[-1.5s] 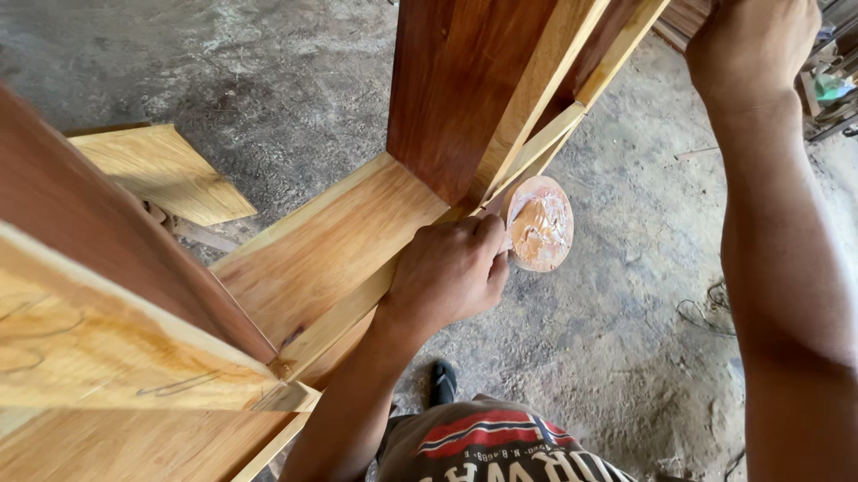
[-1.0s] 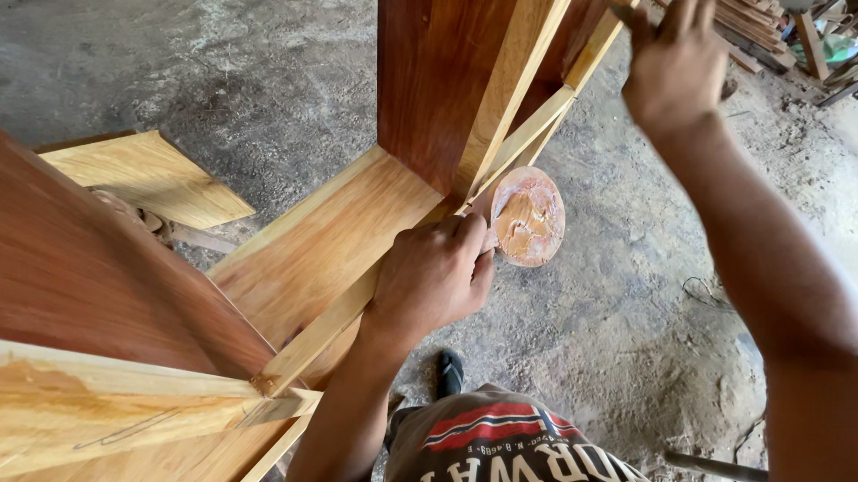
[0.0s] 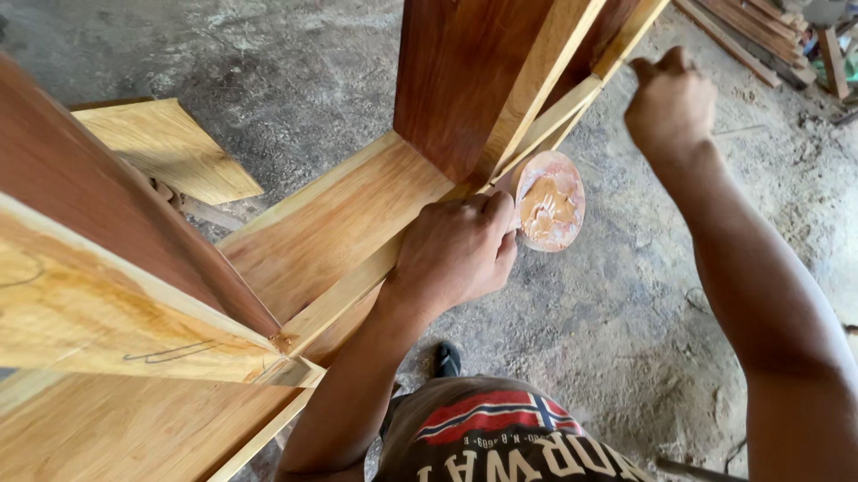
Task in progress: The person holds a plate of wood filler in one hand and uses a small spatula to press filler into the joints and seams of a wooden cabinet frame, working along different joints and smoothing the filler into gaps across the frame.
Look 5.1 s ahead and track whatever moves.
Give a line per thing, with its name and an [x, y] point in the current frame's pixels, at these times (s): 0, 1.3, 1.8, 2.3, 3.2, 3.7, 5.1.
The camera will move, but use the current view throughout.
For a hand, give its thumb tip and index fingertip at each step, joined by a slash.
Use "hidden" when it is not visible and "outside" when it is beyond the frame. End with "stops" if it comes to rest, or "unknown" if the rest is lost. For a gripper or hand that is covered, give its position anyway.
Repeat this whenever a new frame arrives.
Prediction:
small dark-handled spatula: [633, 64] [654, 28] [616, 74] hidden hidden hidden hidden
right hand: [653, 75]/[656, 68] [649, 68]/[646, 48] [631, 67]/[643, 54] [709, 15]/[725, 6] [745, 0]/outside outside outside

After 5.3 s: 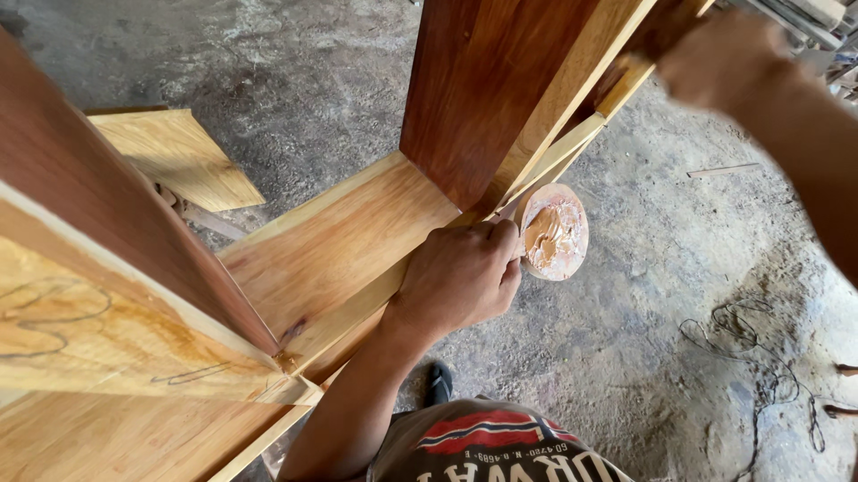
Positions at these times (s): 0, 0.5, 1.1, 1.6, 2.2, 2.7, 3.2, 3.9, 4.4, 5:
round wooden paddle with filler: [551, 233] [552, 232] [550, 235] [549, 236] [535, 235] [524, 237] [546, 240] [550, 202] [586, 183] [606, 140]
small dark-handled spatula: hidden hidden [608, 127] [571, 165] [562, 162] [612, 144] [618, 154] [592, 240] [759, 149] hidden
left hand: [512, 261]/[495, 253] [511, 260]/[494, 256] [508, 261]/[494, 251] [505, 259]/[492, 250] [488, 265]/[478, 254] [475, 269]/[468, 256] [500, 271]/[485, 271] [493, 255]/[493, 233] [529, 235]/[524, 222] [553, 197]/[544, 168]
right hand: [698, 62]/[680, 53] [652, 73]/[645, 67] [632, 130]/[617, 123] [562, 195]/[571, 174] [562, 184]/[568, 164] [626, 155]/[620, 143] [625, 162]/[618, 145] [626, 248]/[613, 239] [795, 172]/[775, 165] outside

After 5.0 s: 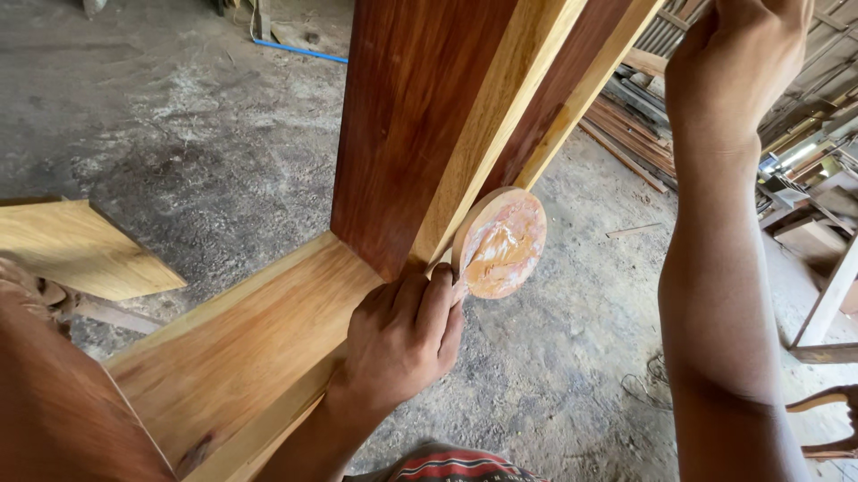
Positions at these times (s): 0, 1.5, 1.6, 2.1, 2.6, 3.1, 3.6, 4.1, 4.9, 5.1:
small dark-handled spatula: hidden hidden hidden [647, 37] [676, 23] [630, 55] [603, 90] [643, 46] [572, 127] outside
left hand: [458, 297]/[446, 271] [458, 294]/[447, 282] [457, 295]/[447, 283] [456, 297]/[446, 286] [457, 299]/[448, 284] [455, 300]/[447, 285] [455, 300]/[445, 281] [456, 295]/[445, 290] stops
right hand: [747, 16]/[710, 3] outside outside [688, 69]/[668, 39] [721, 41]/[694, 27] [662, 91]/[649, 50] [626, 125]/[625, 90] [665, 79]/[638, 53] [608, 148]/[585, 119] [693, 15]/outside

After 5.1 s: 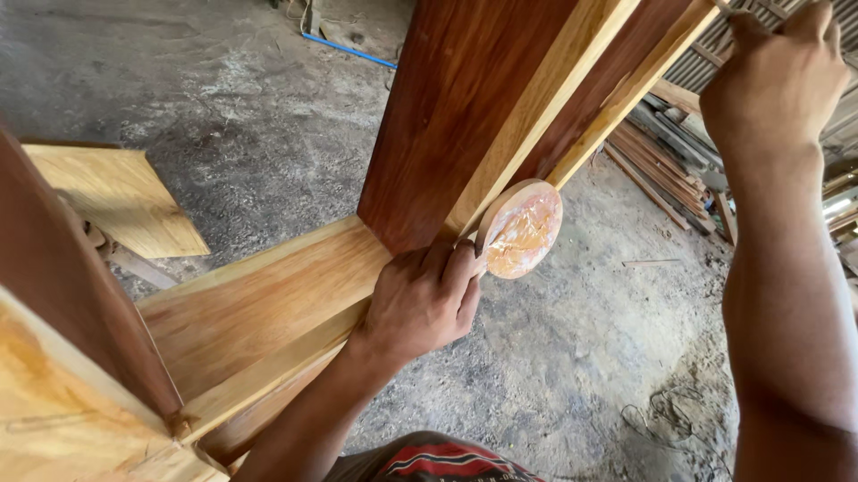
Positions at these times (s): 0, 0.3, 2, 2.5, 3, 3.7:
small dark-handled spatula: [729, 12] [661, 90] hidden hidden hidden [663, 74]
right hand: [743, 35]/[735, 14] [682, 120]/[675, 93] unknown

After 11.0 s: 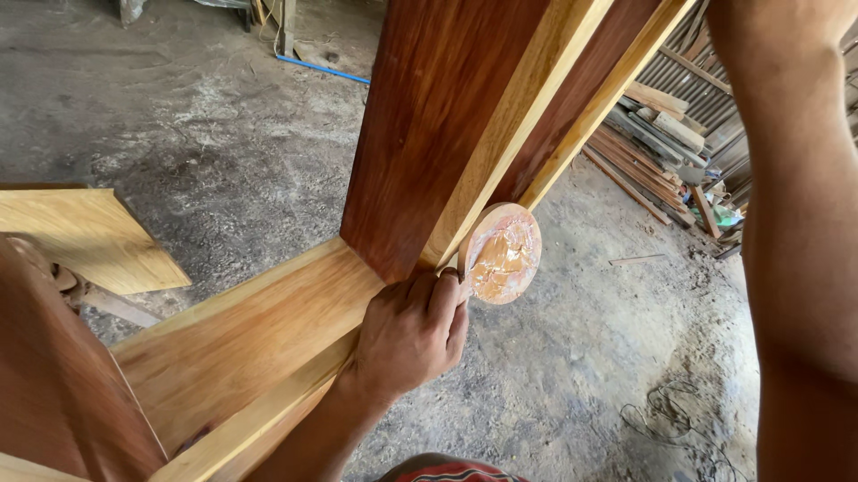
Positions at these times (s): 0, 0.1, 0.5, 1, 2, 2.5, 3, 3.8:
round wooden paddle with filler: [500, 253] [502, 253] [503, 253] [502, 251] [496, 254] [427, 408] [409, 474] outside
small dark-handled spatula: hidden hidden hidden hidden hidden [529, 393] [497, 465] [462, 478]
left hand: [464, 300]/[450, 301] [465, 303]/[452, 303] [466, 298]/[452, 302] [467, 297]/[454, 301] [457, 306]/[452, 299] [381, 465]/[371, 459] outside outside

